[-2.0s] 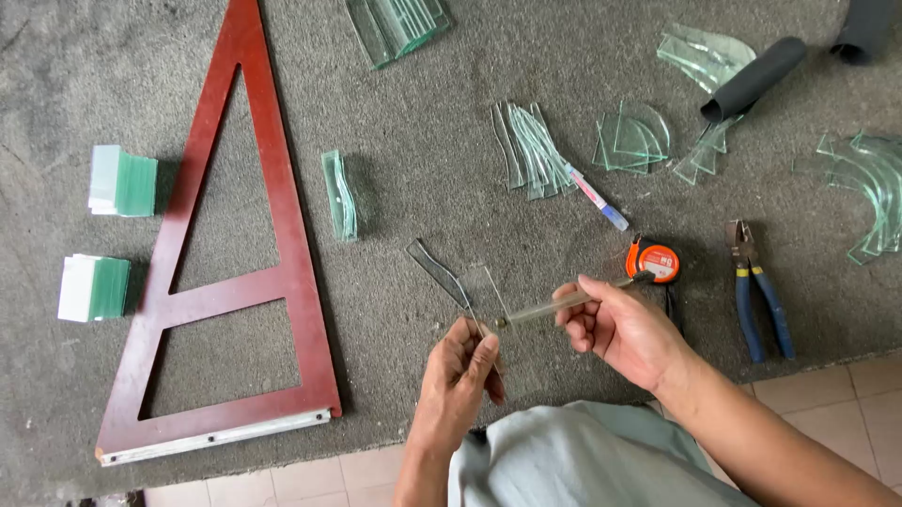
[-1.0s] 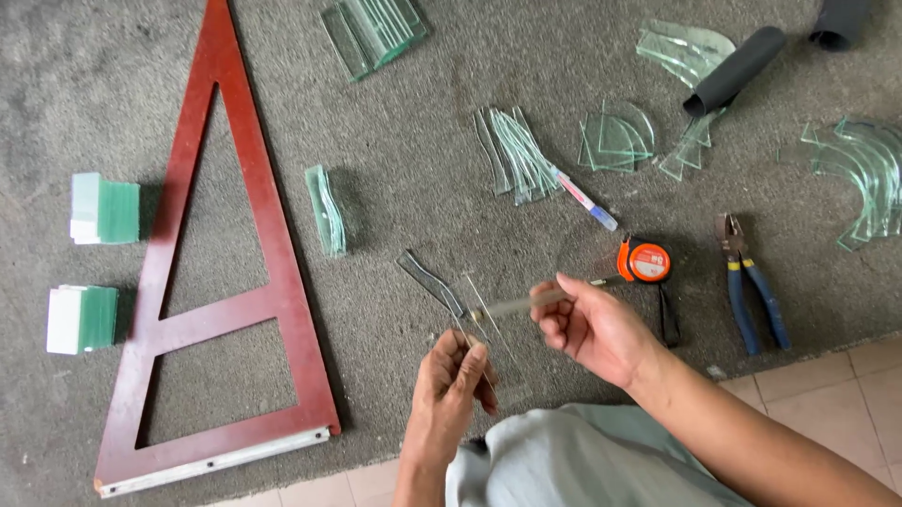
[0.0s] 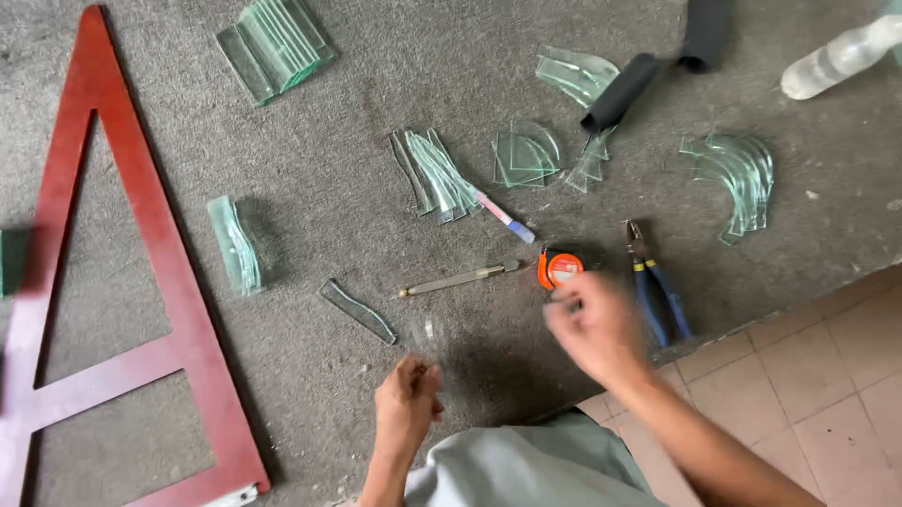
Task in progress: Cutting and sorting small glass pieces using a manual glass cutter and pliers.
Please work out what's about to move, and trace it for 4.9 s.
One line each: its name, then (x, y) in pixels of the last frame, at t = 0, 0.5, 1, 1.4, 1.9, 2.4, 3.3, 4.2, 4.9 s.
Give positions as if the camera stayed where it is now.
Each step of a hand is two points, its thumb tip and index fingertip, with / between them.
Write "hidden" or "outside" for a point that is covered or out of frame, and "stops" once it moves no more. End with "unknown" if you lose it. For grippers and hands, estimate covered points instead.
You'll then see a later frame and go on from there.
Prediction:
blue-handled pliers: (650, 279) (668, 324) outside outside outside outside outside outside (526, 483)
small clear glass piece: (428, 352) (467, 385) (470, 402) (470, 411) (469, 413) (466, 417) (466, 409) (469, 414) (475, 377)
left hand: (437, 373)/(440, 376) (457, 390)/(439, 394) (464, 403)/(453, 397) (460, 407)/(451, 397) (458, 412)/(448, 394) (458, 417)/(448, 392) (452, 422)/(444, 390) (457, 419)/(440, 346) (452, 388)/(446, 344)
right hand: (558, 310)/(561, 293) (676, 353)/(683, 361) outside outside outside outside outside outside/(470, 505) outside/(521, 481)

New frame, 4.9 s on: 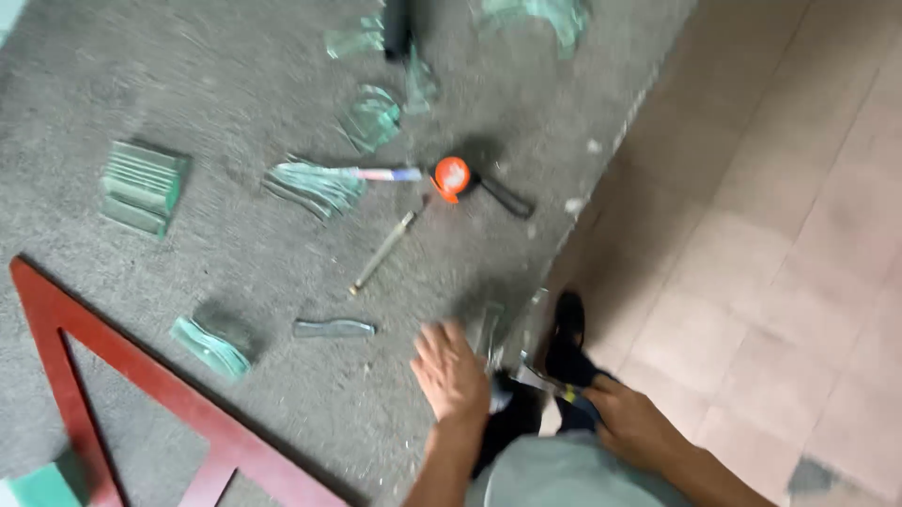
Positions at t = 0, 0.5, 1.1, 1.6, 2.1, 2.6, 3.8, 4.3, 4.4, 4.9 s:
glass cutter with clear handle: (389, 245) (389, 245) (389, 245) (389, 245) (405, 264) (402, 252) (405, 251) (442, 281) (442, 282) (370, 295)
blue-handled pliers: (571, 396) (521, 227) (429, 168) (536, 131) (512, 135) stops
dark-edged wavy glass template: (334, 328) (334, 328) (334, 328) (365, 332) stops
small clear glass piece: (488, 338) (488, 353) (373, 350) (374, 340) (339, 344) (244, 343) hidden hidden hidden hidden
small clear glass piece: hidden hidden hidden hidden hidden hidden (354, 342) (364, 320) (364, 320) (363, 327)
thin glass offcut: (533, 327) (459, 188) (375, 189) hidden hidden hidden hidden hidden hidden hidden
left hand: (476, 359)/(445, 324) (492, 371)/(490, 373) (375, 349)/(380, 351) (382, 334)/(378, 349) (346, 342)/(335, 354) (249, 338)/(225, 358) (371, 354)/(371, 347) (364, 337)/(337, 338) (375, 347)/(333, 326) (396, 357)/(362, 324)
right hand: (606, 423)/(586, 404) (576, 232)/(569, 234) (471, 147)/(476, 151) (564, 146)/(550, 124) (424, 264)/(406, 254) (420, 257)/(414, 245) (424, 256)/(419, 246) (450, 293)/(465, 311) (451, 301)/(467, 312) (384, 315)/(390, 314)

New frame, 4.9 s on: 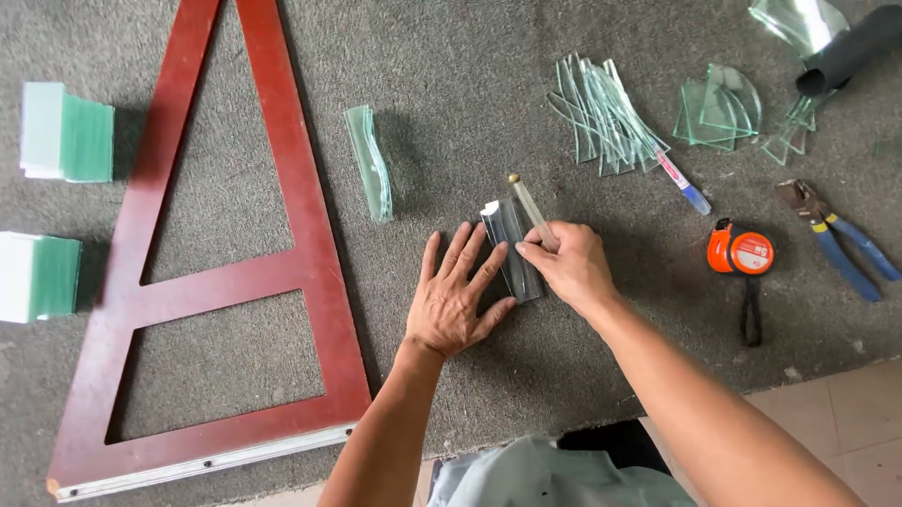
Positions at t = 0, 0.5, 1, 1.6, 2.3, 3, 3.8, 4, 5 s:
glass cutter with clear handle: (540, 225) (544, 230) (546, 230) (549, 224) (658, 296) (592, 267) (570, 225) (569, 225) (556, 231)
small clear glass piece: (512, 251) (510, 250) (512, 252) (508, 247) (504, 254) (497, 246) (490, 241) stops
left hand: (514, 301)/(507, 244) (513, 300)/(499, 248) (510, 291)/(501, 239) (512, 294)/(499, 236) (510, 301)/(497, 242) (507, 295)/(496, 238) (501, 287)/(491, 231) stops
right hand: (525, 250)/(527, 252) (524, 254)/(523, 254) (526, 255)/(525, 254) (526, 233)/(531, 264) (597, 277)/(602, 270) (526, 243)/(525, 238) (510, 205)/(518, 210) (509, 205)/(517, 209) (503, 207)/(505, 220)

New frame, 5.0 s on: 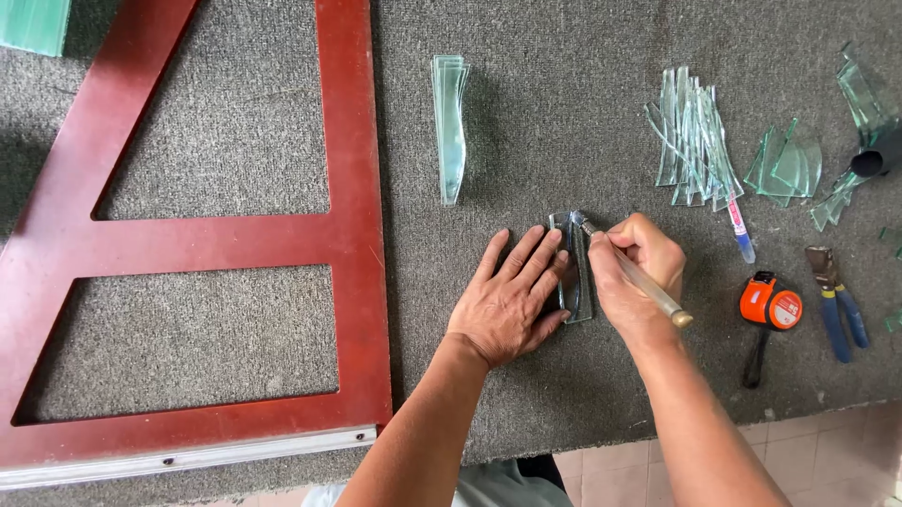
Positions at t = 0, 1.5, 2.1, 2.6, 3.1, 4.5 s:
glass cutter with clear handle: (631, 269) (639, 307) (645, 324) (648, 347) (641, 362) (683, 396)
small clear glass piece: (572, 268) hidden (571, 266) (572, 266) (572, 264) (553, 223)
right hand: (603, 237)/(605, 252) (603, 270)/(612, 293) (608, 287)/(624, 309) (610, 305)/(621, 333) (609, 321)/(612, 343) (669, 393)/(673, 351)

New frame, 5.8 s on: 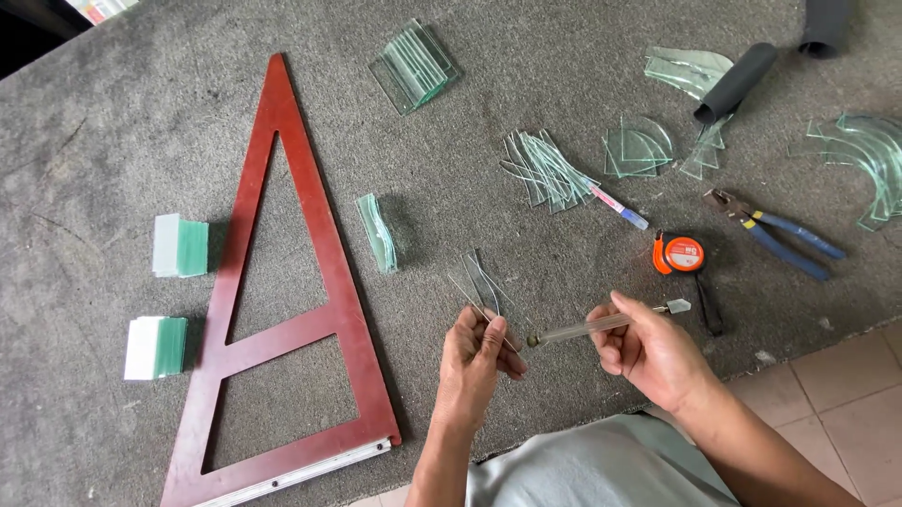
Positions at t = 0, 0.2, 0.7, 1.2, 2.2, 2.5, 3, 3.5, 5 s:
glass cutter with clear handle: (606, 323) (606, 325) (601, 312) (592, 317) (556, 264) stops
blue-handled pliers: (767, 230) (767, 230) (767, 230) (767, 230) (759, 229) (755, 370) outside (564, 489) (647, 345)
small clear glass piece: (486, 307) (489, 305) (499, 312) (496, 316) (531, 378) (540, 396) (551, 405) (539, 403) (516, 399)
left hand: (502, 320)/(503, 331) (502, 318)/(503, 329) (508, 331)/(511, 346) (504, 332)/(509, 347) (518, 389)/(517, 394) (523, 402)/(520, 398) (546, 415)/(527, 380) (525, 418)/(522, 400) (510, 388)/(496, 381)
right hand: (619, 299)/(597, 318) (621, 298)/(597, 321) (614, 289)/(592, 310) (603, 292)/(584, 313) (791, 274)/(794, 262) (735, 421)/(729, 414) outside outside (675, 366)/(676, 364)

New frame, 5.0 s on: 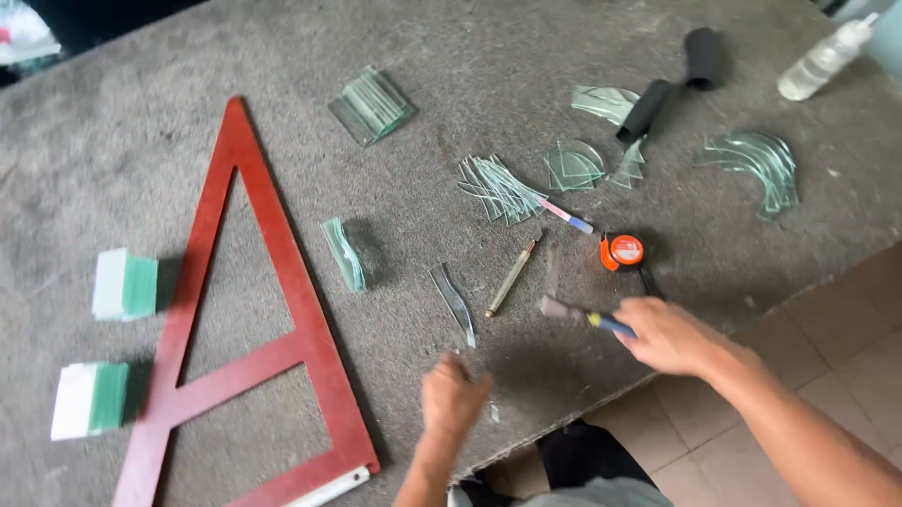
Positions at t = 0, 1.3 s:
blue-handled pliers: (598, 320) (682, 201)
small clear glass piece: (486, 392) (436, 299)
left hand: (480, 381)/(466, 377) (447, 303)/(428, 310)
right hand: (624, 337)/(625, 336) (639, 231)/(634, 214)

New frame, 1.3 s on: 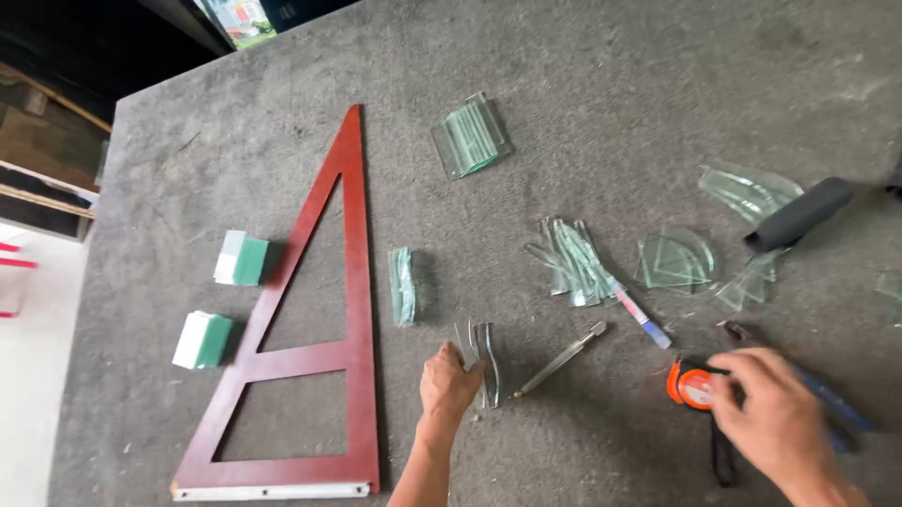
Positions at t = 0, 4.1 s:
glass cutter with clear handle: (560, 361) outside
right hand: (721, 384)/(719, 363) outside

